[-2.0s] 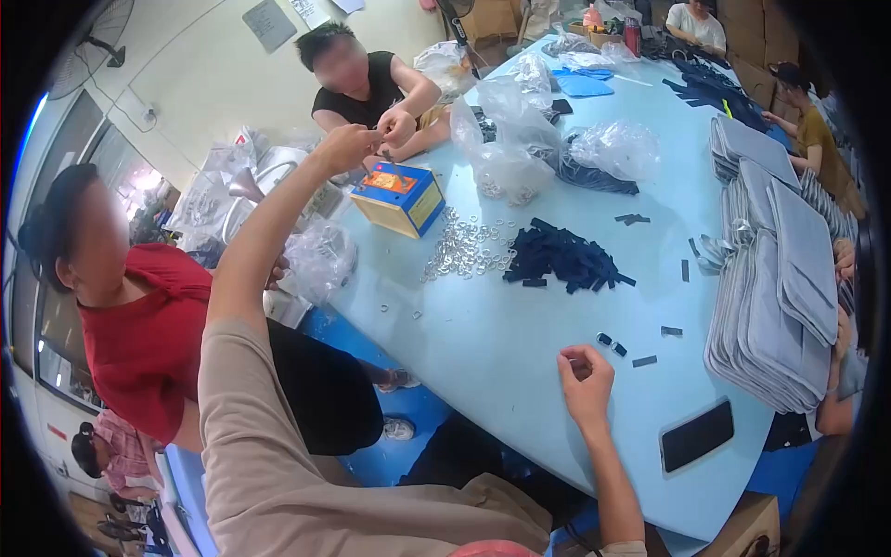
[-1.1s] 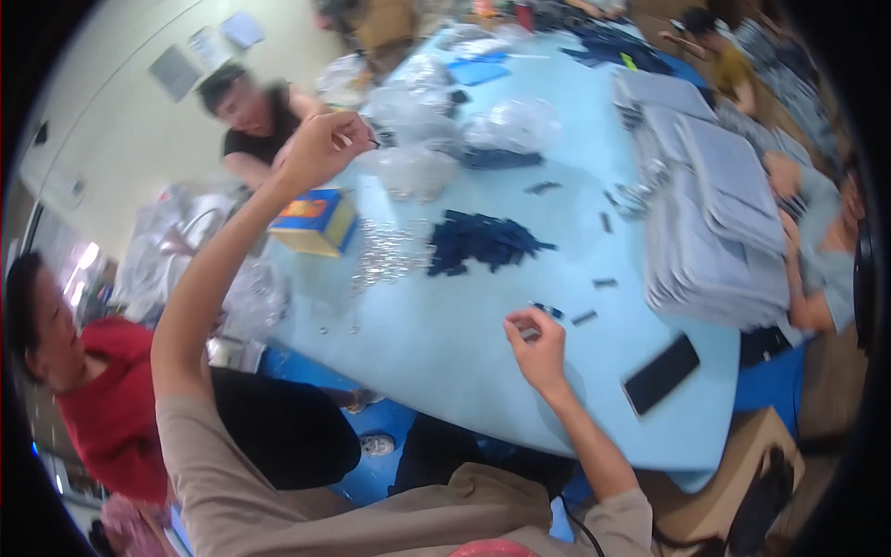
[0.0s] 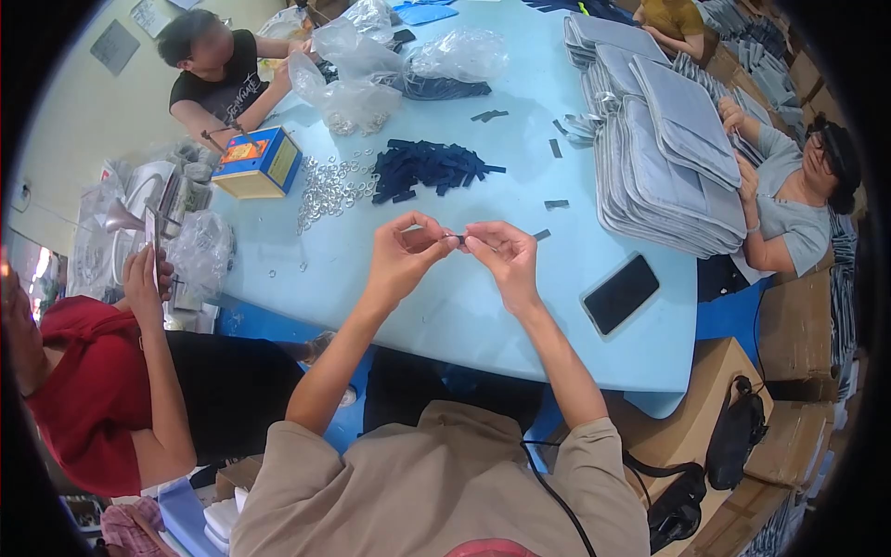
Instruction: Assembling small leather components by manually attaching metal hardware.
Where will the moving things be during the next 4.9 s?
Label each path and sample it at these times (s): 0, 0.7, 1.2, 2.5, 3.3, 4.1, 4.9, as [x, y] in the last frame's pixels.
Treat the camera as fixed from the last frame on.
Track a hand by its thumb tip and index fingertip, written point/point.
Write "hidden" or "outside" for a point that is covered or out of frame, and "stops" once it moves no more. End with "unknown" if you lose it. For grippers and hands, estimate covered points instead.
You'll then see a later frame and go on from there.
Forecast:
navy strap loop with metal ring: [459, 240] [448, 244] [449, 255] [456, 258] stops
short navy strap: hidden hidden hidden hidden [401, 195] [456, 231] [455, 219]
left hand: [451, 240]/[438, 237] [445, 249]/[435, 242] [384, 246]/[379, 243] [392, 197]/[393, 187] [397, 202]/[399, 193] [355, 184]/[354, 178] [359, 181]/[363, 179]
right hand: [468, 242]/[468, 231] [460, 244]/[464, 230] [458, 252]/[468, 246] [484, 246]/[484, 231] [467, 235]/[469, 226] [470, 230]/[463, 222] [465, 221]/[465, 217]

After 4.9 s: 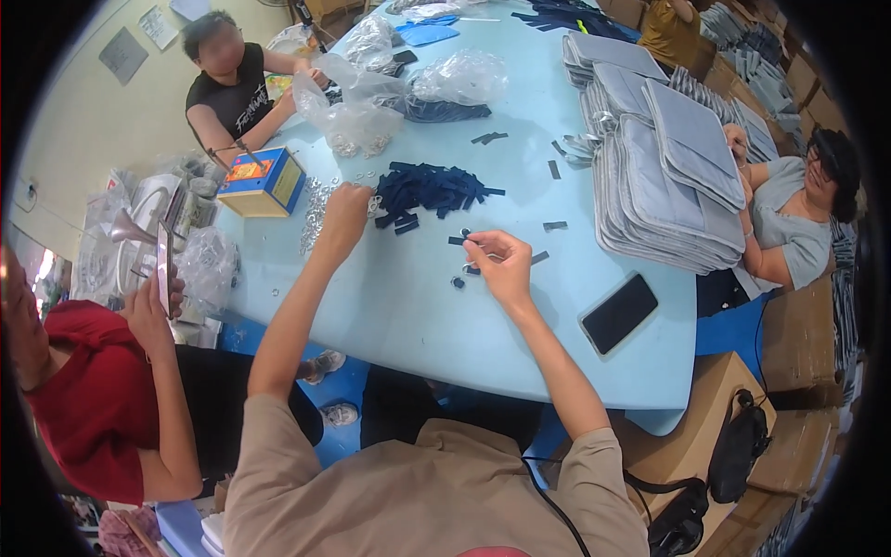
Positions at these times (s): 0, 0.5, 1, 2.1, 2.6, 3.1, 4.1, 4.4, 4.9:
short navy strap: [457, 241] [437, 259] [449, 264] [436, 268] [438, 269] [443, 257] hidden hidden hidden
left hand: [362, 201]/[367, 199] [432, 258]/[437, 249] [445, 269]/[447, 259] [429, 272]/[426, 265] [433, 275]/[432, 262] [436, 264]/[437, 253] [216, 138]/[219, 137] [220, 146]/[222, 144] [223, 148]/[228, 138]
right hand: [466, 243]/[467, 239] [450, 264]/[448, 256] [450, 265]/[449, 257] [443, 275]/[446, 262] [446, 275]/[449, 261] [451, 264]/[455, 252] [460, 259]/[461, 260] stops

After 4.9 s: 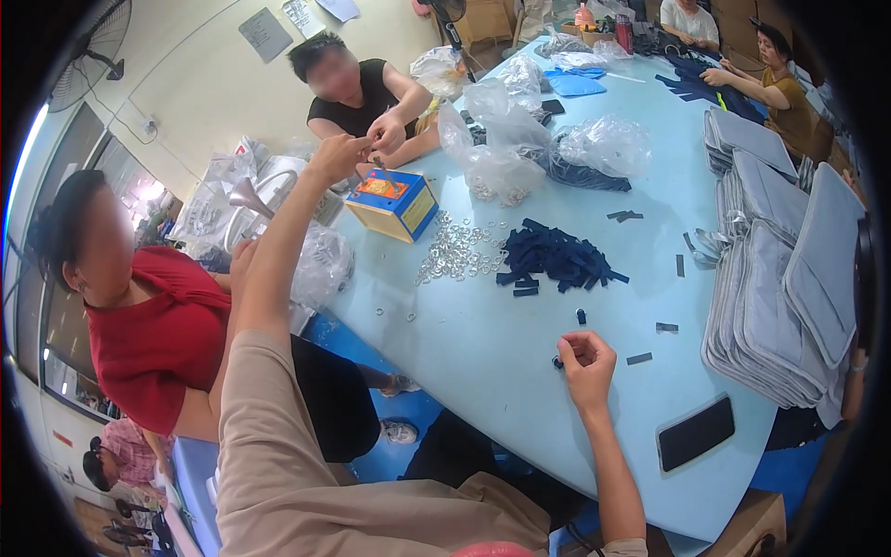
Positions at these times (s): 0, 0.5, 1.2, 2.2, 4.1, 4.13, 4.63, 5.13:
short navy strap: hidden hidden [518, 155] [583, 328] [553, 344] stops
small silver D-ring: hidden hidden hidden [574, 327] [546, 341] [546, 341] [542, 341] hidden
left hand: [359, 159]/[366, 151] [360, 158]/[366, 152] [506, 159]/[490, 158] [577, 329]/[554, 329] [542, 345]/[539, 338] [542, 345]/[539, 339] [537, 341]/[538, 332] [546, 354]/[549, 343]
right hand: [562, 341]/[563, 342] [561, 341]/[562, 342] [584, 330]/[585, 330] [586, 337]/[590, 325] [556, 349]/[562, 339] [555, 350]/[562, 339] [554, 351]/[554, 337] [555, 353]/[556, 344]

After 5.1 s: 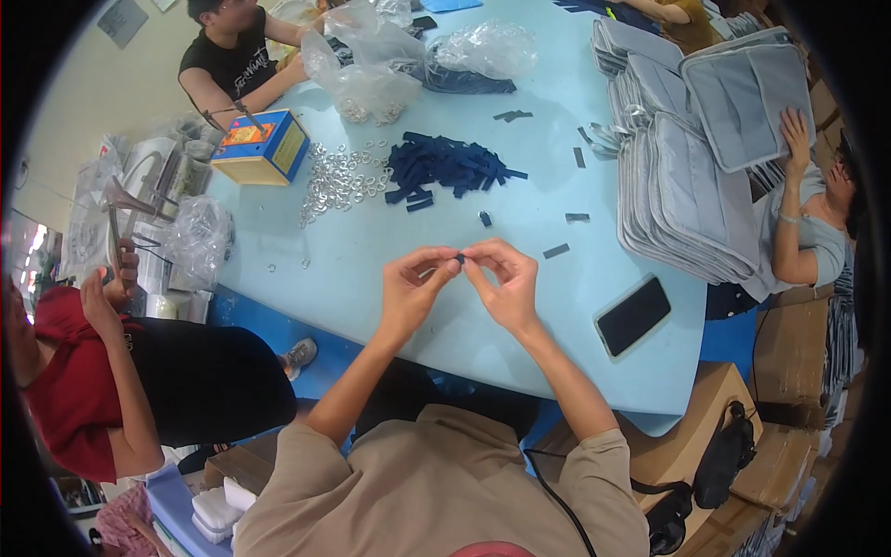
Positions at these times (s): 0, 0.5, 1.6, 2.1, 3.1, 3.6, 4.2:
short navy strap: [461, 258] [470, 254] [458, 232] hidden hidden hidden [224, 91]
left hand: [457, 265]/[457, 253] [462, 262]/[460, 256] [448, 237]/[451, 230] [209, 100]/[216, 94] [216, 116]/[221, 109] [214, 115]/[218, 109] [217, 99]/[212, 100]
right hand: [466, 262]/[465, 252] [473, 261]/[472, 252] [478, 247]/[476, 247] [470, 252]/[469, 253] [467, 255]/[466, 258] stops

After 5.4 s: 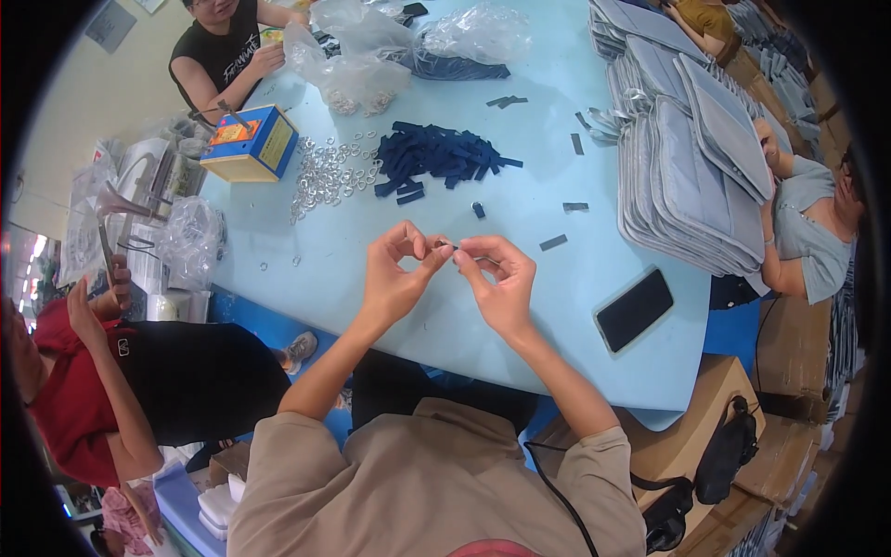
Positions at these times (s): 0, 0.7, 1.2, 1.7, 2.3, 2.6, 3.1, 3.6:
short navy strap: [455, 248] [444, 246] [482, 249] stops
small silver D-ring: [444, 244] [436, 246] [476, 246] hidden hidden hidden hidden hidden
short navy strap: hidden hidden [414, 197] [413, 195] [398, 243] [394, 281] [390, 299] [394, 286]
small silver D-ring: hidden hidden hidden [319, 211] [393, 239] [390, 280] [396, 296] [397, 279]
left hand: [448, 249]/[420, 257] [436, 253]/[425, 246] [342, 202]/[341, 192] [339, 203]/[341, 196] [386, 239]/[381, 229] [383, 278]/[381, 268] [387, 294]/[386, 283] [389, 284]/[398, 277]
right hand: [460, 255]/[461, 244] [457, 249]/[455, 241] [498, 235]/[501, 231] [421, 198]/[422, 191] [408, 243]/[401, 237] [409, 276]/[400, 271] [403, 297]/[400, 291] [399, 283]/[402, 275]

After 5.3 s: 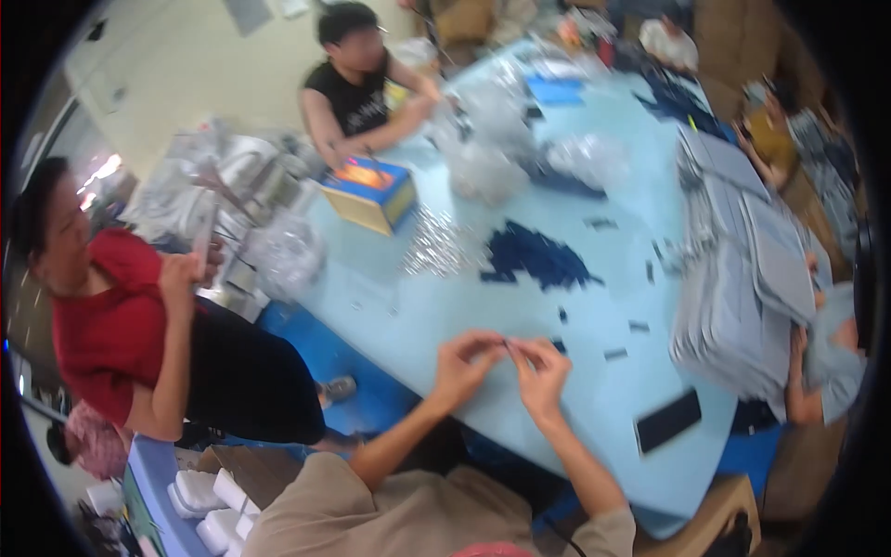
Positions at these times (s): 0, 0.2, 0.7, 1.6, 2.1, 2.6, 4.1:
short navy strap: [507, 341] [507, 341] [516, 331] [356, 140] hidden hidden [504, 306]
left hand: [498, 342]/[498, 335] [504, 348]/[504, 337] [513, 337]/[518, 327] [344, 135]/[351, 131] [347, 142]/[352, 138] [351, 144]/[356, 139] [495, 306]/[493, 294]
right hand: [509, 342]/[510, 332] [513, 347]/[514, 339] [520, 338]/[522, 330] [507, 343]/[506, 341] [505, 346]/[504, 344] [504, 347]/[503, 345] [528, 332]/[531, 320]

